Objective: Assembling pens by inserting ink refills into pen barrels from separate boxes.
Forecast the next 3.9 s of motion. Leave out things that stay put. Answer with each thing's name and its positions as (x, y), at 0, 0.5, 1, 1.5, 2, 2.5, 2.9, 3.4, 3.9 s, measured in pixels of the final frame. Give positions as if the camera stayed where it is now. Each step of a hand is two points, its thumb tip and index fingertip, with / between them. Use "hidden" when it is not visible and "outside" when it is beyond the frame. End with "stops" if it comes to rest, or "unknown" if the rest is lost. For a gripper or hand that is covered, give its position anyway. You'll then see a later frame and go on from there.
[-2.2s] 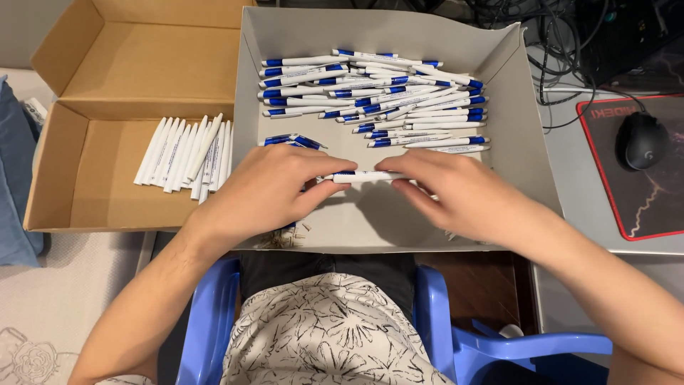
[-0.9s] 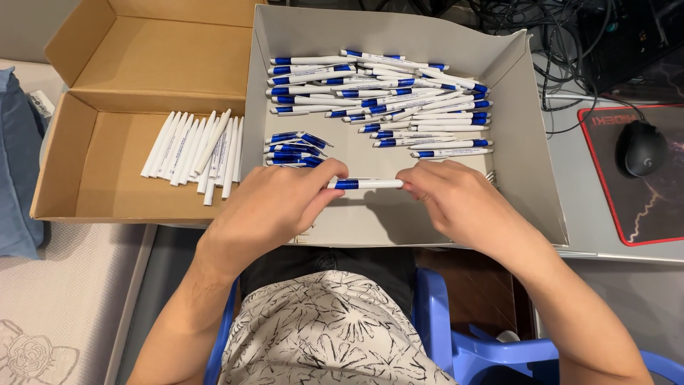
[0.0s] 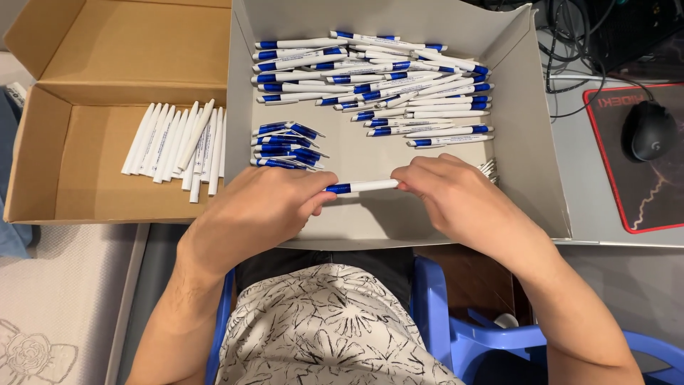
left hand: (326, 197)/(329, 199) (320, 198)/(323, 211) (326, 187)/(332, 171) (326, 189)/(326, 195) (331, 202)/(332, 185) (329, 187)/(324, 199) (325, 190)/(328, 187) (330, 196)/(334, 177) (337, 191)/(337, 166)
right hand: (407, 180)/(402, 193) (409, 182)/(406, 196) (399, 180)/(395, 170) (401, 186)/(399, 179) (400, 185)/(396, 175) (402, 181)/(390, 172) (401, 184)/(394, 176) (401, 182)/(385, 167) (400, 178)/(396, 169)

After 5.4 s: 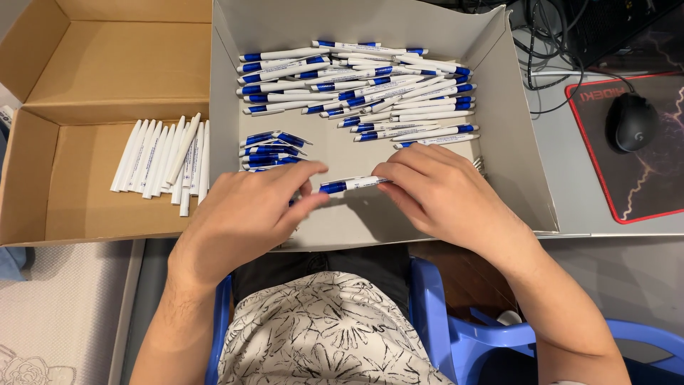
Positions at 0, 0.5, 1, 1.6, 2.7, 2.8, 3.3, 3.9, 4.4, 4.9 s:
white pen barrel: (366, 182) (366, 182) (367, 182) (366, 184) (367, 187) (367, 186) (367, 186) (370, 192) (409, 160) (422, 158)
blue pen top with clip: hidden hidden hidden hidden hidden hidden hidden (335, 203) (321, 176) (312, 169)
left hand: (323, 195)/(321, 174) (316, 191)/(316, 194) (318, 194)/(316, 199) (317, 200)/(317, 187) (320, 199)/(325, 187) (319, 195)/(320, 192) (330, 204)/(325, 187) (329, 197)/(324, 230) (307, 175)/(319, 191) (300, 183)/(309, 166)
right hand: (382, 184)/(379, 175) (384, 184)/(380, 174) (386, 182)/(383, 175) (379, 189)/(369, 170) (389, 187)/(368, 174) (387, 186)/(372, 179) (381, 190)/(371, 179) (394, 187)/(380, 179) (411, 164)/(405, 158) (420, 168)/(411, 165)

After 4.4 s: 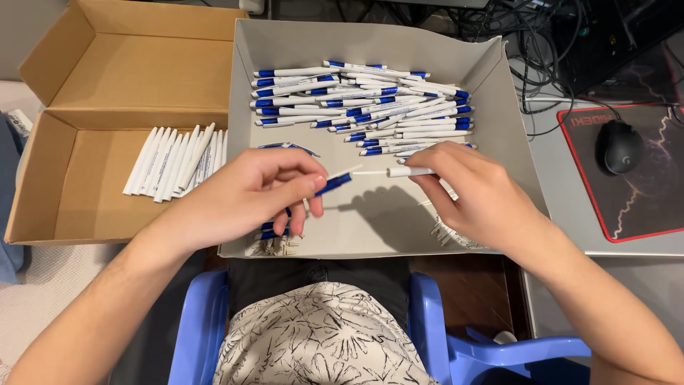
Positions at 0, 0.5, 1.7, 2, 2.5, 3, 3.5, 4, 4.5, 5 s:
white pen barrel: (415, 171) (427, 169) (368, 200) (370, 196) (399, 175) (381, 192) (362, 210) (343, 228) (382, 179) (384, 173)
blue pen top with clip: (333, 183) (326, 176) (306, 165) (303, 167) (256, 128) (276, 144) hidden hidden hidden hidden
left hand: (321, 182)/(330, 197) (315, 188)/(323, 173) (306, 176)/(309, 137) (295, 169)/(310, 143) (258, 142)/(275, 109) (245, 130)/(262, 145) (248, 153)/(249, 182) (274, 173)/(279, 179) (332, 179)/(329, 174) (353, 182)/(357, 172)
right hand: (417, 175)/(411, 169) (425, 179)/(416, 176) (326, 171)/(302, 203) (330, 173)/(314, 204) (383, 181)/(402, 198) (386, 220)/(398, 223) (353, 230)/(376, 230) (329, 230)/(318, 245) (379, 182)/(350, 170) (383, 167)/(369, 159)

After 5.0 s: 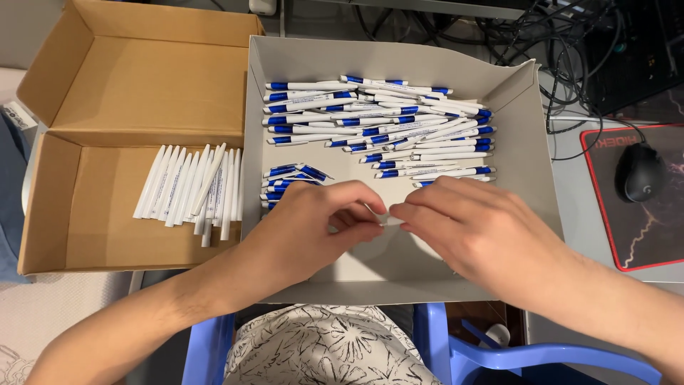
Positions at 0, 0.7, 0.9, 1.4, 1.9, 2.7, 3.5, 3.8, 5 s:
white pen barrel: (411, 230) (467, 201) (471, 210) (499, 187) (490, 238) (447, 214) (510, 191) (512, 191) (521, 198)
thin white ink refill: (385, 221) (376, 223) (382, 227) (370, 218) (363, 206) (390, 221) (453, 216) (454, 215) hidden
small metal spring: hidden (404, 221) (411, 225) (458, 193) hidden hidden hidden hidden hidden
left hand: (378, 232)/(382, 221) (332, 229)/(350, 228) (336, 232)/(352, 232) (324, 225)/(337, 228) (326, 229)/(326, 229) (369, 231)/(368, 243) (346, 236)/(342, 235) (337, 239)/(330, 236) (330, 243)/(327, 243)
right hand: (412, 223)/(396, 213) (464, 213)/(448, 195) (441, 231)/(440, 208) (466, 200)/(464, 197) (494, 240)/(513, 252) (429, 227)/(414, 209) (504, 204)/(492, 219) (499, 206)/(481, 215) (481, 245)/(463, 206)

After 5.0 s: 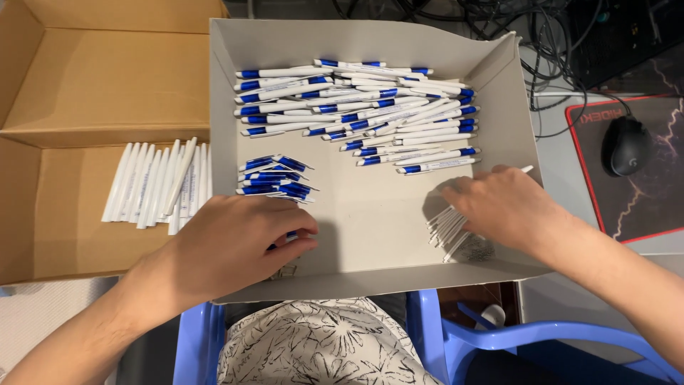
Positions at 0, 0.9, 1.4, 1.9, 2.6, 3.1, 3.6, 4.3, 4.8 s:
white pen barrel: (507, 180) (499, 180) (403, 202) (115, 130) (190, 189) (183, 174) stops
white pen barrel: (440, 165) (440, 165) (440, 165) (440, 165) (433, 171) (432, 175) (391, 149) (378, 174) (372, 173)
left hand: (309, 238)/(307, 238) (311, 241)/(304, 243) (361, 237)/(365, 188) (109, 189)/(100, 178) (173, 222)/(152, 215) (162, 216)/(142, 202) (237, 161)/(234, 136) (347, 196)/(349, 162) (337, 179)/(348, 181)
right hand: (470, 229)/(449, 191) (457, 218)/(455, 193) (446, 208)/(398, 186) (461, 108)/(452, 96) (439, 172)/(445, 167) (433, 176)/(439, 172) (401, 160)/(391, 144) (408, 171)/(406, 184) (405, 171)/(398, 175)

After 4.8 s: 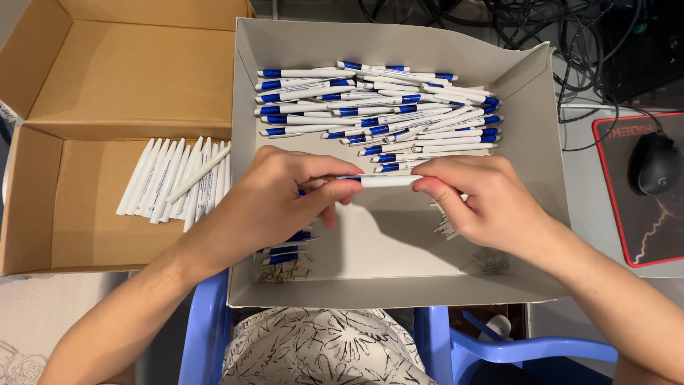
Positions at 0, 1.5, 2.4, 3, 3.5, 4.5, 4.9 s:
white pen barrel: (389, 182) (389, 181) (390, 180) (389, 181) (385, 183) (396, 182) (409, 178)
left hand: (353, 188)/(363, 190) (356, 196)/(349, 180) (359, 198)/(356, 170) (350, 184)/(344, 190) (352, 193)/(349, 181) (339, 181)/(308, 208) (342, 180)/(339, 185)
right hand: (423, 182)/(415, 185) (412, 186)/(412, 177) (410, 184)/(411, 175) (412, 185)/(413, 172) (412, 183)/(400, 177) (411, 185)/(412, 178) (417, 182)/(416, 171)

